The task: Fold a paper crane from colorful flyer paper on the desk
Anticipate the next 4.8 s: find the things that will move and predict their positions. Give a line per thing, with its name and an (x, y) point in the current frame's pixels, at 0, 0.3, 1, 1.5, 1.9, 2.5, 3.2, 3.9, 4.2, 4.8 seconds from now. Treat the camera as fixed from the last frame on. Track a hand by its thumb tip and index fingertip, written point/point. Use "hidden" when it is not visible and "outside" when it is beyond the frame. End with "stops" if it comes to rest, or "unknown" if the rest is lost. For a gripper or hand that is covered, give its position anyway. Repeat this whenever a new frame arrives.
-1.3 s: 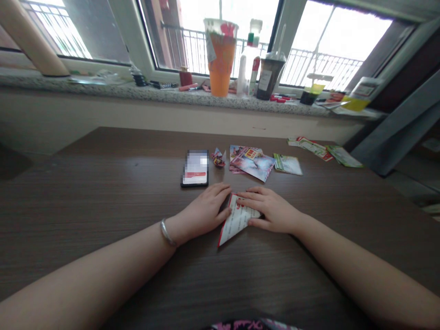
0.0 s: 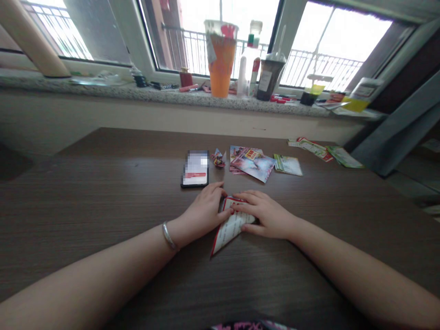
white and red flyer paper folded into a triangle: (231, 223) (231, 223) (234, 219) (234, 215) (240, 207) (241, 204) (237, 210) (240, 207) (239, 207) (238, 205)
left hand: (232, 209)/(226, 199) (232, 207)/(227, 202) (234, 200)/(233, 190) (235, 197)/(234, 188) (235, 198)/(236, 194) (235, 205)/(235, 189) (231, 200)/(233, 188) (233, 212)/(240, 201) (233, 212)/(239, 196) (234, 217)/(238, 194)
right hand: (241, 231)/(231, 209) (241, 230)/(230, 207) (242, 205)/(241, 198) (243, 200)/(244, 203) (245, 197)/(250, 201) (247, 195)/(251, 201) (243, 201)/(242, 197) (246, 198)/(244, 196) (248, 200)/(243, 193) (244, 212)/(239, 201)

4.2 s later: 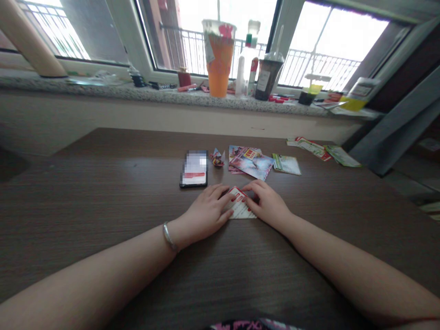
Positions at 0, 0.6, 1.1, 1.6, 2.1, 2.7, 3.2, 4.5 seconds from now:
white and red flyer paper folded into a triangle: (238, 206) (236, 204) (240, 209) (235, 218) (235, 221) (237, 222) (235, 221) (234, 224)
left hand: (232, 211)/(238, 195) (232, 215)/(237, 193) (230, 202)/(231, 189) (237, 199)/(236, 198) (238, 199)/(236, 202) (239, 201)/(240, 202) (239, 202)/(238, 204) (235, 201)/(234, 202)
right hand: (246, 199)/(241, 192) (242, 211)/(238, 200) (245, 197)/(242, 188) (244, 200)/(242, 199) (243, 200)/(241, 200) (244, 200)/(241, 199) (245, 199)/(241, 198) (241, 200)/(238, 200)

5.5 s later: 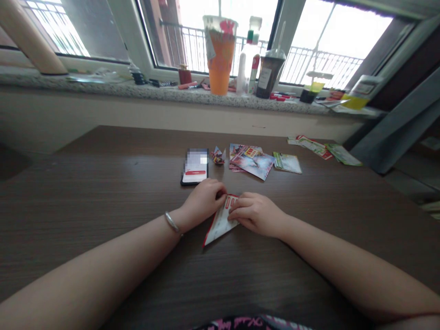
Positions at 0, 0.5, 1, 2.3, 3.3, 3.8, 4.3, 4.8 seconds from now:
white and red flyer paper folded into a triangle: (226, 216) (228, 208) (227, 207) (226, 207) stops
left hand: (225, 196)/(225, 198) (221, 191)/(220, 194) (221, 190)/(219, 194) (222, 189)/(220, 192) (221, 188)/(220, 191) stops
right hand: (236, 218)/(228, 223) (239, 220)/(232, 222) (239, 223)/(233, 222) (239, 235)/(220, 229) (233, 249)/(211, 235) (233, 249)/(209, 238) (231, 250)/(208, 240) (230, 240)/(213, 236)

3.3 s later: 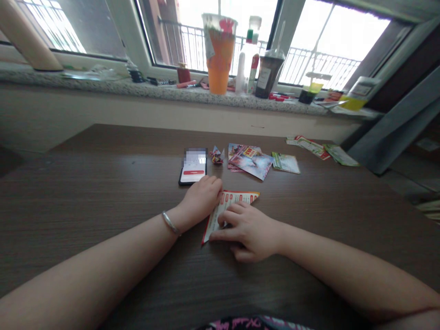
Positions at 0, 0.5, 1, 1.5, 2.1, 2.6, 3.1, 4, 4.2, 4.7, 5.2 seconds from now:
white and red flyer paper folded into a triangle: (225, 208) (226, 207) (226, 206) (226, 206) (224, 210) (225, 208) (225, 208) (226, 209) (226, 209) (222, 210) (230, 192)
left hand: (220, 190)/(218, 193) (220, 190)/(219, 192) (221, 189)/(220, 191) (220, 189)/(220, 190) (216, 191)/(216, 192) (214, 191)/(214, 193) (213, 192)/(213, 194) (212, 194)/(213, 196) (213, 194)/(213, 196) (213, 194)/(213, 195) (228, 203)/(228, 202)
right hand: (232, 252)/(209, 238) (231, 252)/(207, 241) (229, 253)/(207, 244) (228, 243)/(211, 239) (238, 225)/(226, 229) (243, 220)/(231, 224) (246, 209)/(236, 211) (250, 192)/(248, 191) (250, 191)/(250, 190) (235, 217)/(224, 213) (238, 211)/(230, 198)

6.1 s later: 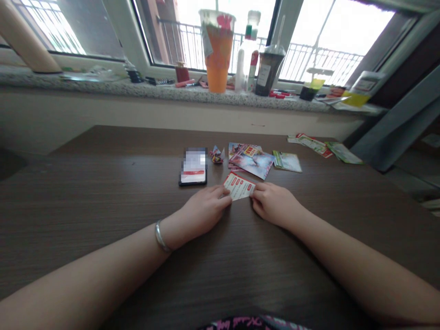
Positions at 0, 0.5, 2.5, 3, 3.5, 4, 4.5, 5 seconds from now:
left hand: (223, 205)/(231, 203) (215, 208)/(216, 211) (204, 205)/(216, 205) (201, 201)/(208, 206) (226, 209)/(236, 200) (225, 210)/(235, 201) (232, 213)/(239, 199) (229, 209)/(236, 202)
right hand: (253, 200)/(252, 200) (265, 189)/(269, 194) (252, 209)/(241, 208) (252, 210)/(242, 209) (252, 210)/(238, 208) (252, 209)/(240, 207) (255, 207)/(244, 207) (248, 210)/(234, 206)

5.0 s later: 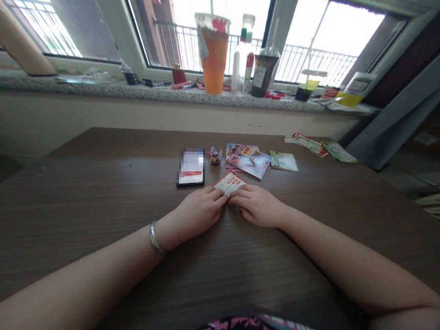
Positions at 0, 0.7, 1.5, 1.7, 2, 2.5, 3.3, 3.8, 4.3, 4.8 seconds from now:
white and red flyer paper folded into a triangle: (230, 186) (230, 188) (231, 190) (231, 190) (231, 190) (231, 190) (230, 188) (231, 196) (232, 203) (233, 205)
left hand: (222, 208)/(229, 202) (220, 209)/(228, 202) (219, 210)/(227, 203) (219, 210)/(227, 203) (218, 210)/(227, 203) (218, 210)/(227, 204) (219, 208)/(226, 202) (229, 221)/(240, 217) (221, 212)/(228, 195) (221, 218)/(228, 211)
right hand: (241, 209)/(227, 206) (250, 206)/(236, 207) (257, 203)/(248, 207) unknown

